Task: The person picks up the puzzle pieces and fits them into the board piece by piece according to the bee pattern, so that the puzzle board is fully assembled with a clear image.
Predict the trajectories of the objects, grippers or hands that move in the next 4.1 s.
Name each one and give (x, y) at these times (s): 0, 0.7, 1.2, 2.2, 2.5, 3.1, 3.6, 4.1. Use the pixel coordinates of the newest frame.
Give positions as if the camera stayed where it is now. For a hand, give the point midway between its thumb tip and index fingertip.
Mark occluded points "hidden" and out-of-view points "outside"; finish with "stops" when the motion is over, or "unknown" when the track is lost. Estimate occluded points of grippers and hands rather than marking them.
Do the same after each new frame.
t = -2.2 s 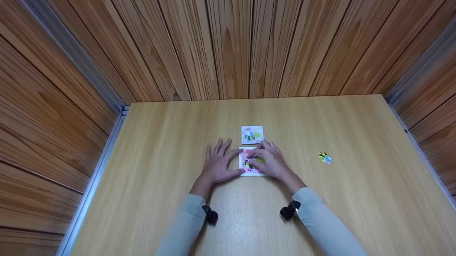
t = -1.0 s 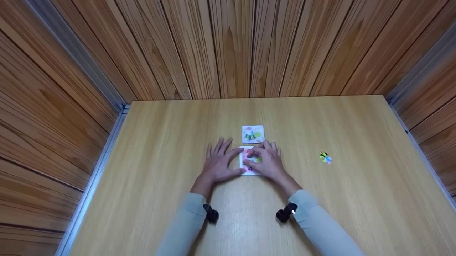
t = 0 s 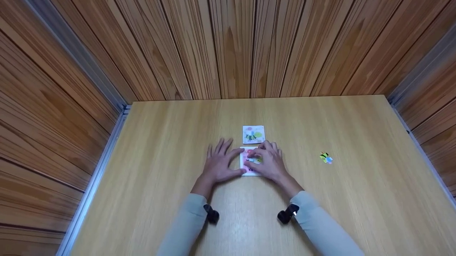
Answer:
right hand: (250, 161) (253, 161) (253, 161) (265, 159) (279, 155) (308, 153) (331, 157) (325, 159)

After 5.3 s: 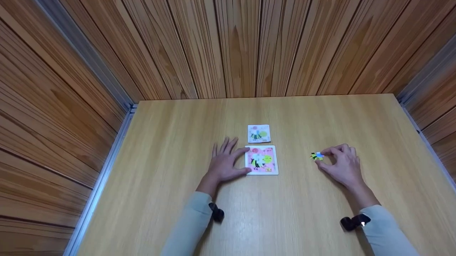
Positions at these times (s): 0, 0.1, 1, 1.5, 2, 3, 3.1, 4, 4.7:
yellow and black striped puzzle piece with blue wing: (317, 156) (315, 156) (313, 155) (313, 156) (307, 155) (279, 157) (276, 157) (261, 160) (260, 160)
right hand: (322, 159) (322, 158) (319, 156) (318, 158) (312, 158) (283, 159) (280, 159) (264, 162) (263, 160)

